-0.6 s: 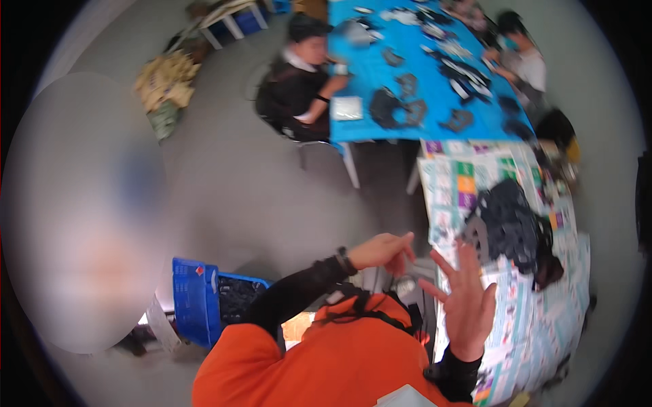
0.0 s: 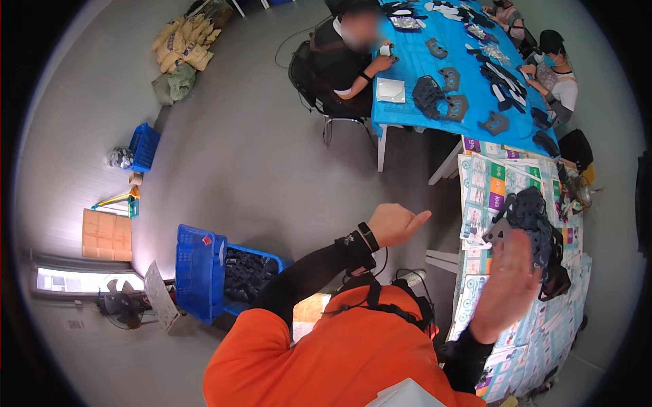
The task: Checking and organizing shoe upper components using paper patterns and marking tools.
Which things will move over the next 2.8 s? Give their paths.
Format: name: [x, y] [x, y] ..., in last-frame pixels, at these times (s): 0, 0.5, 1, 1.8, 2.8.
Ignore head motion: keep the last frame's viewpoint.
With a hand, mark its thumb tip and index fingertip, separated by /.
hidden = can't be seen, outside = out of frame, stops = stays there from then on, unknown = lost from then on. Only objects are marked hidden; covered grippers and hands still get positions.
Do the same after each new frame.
left hand: [426, 215]/[403, 231] [421, 222]/[427, 238] [441, 230]/[459, 241] [393, 250]/[394, 233] [391, 222]/[394, 218]
right hand: [537, 267]/[521, 235] [490, 273]/[452, 247] [486, 318]/[488, 281] [515, 294]/[517, 264] outside

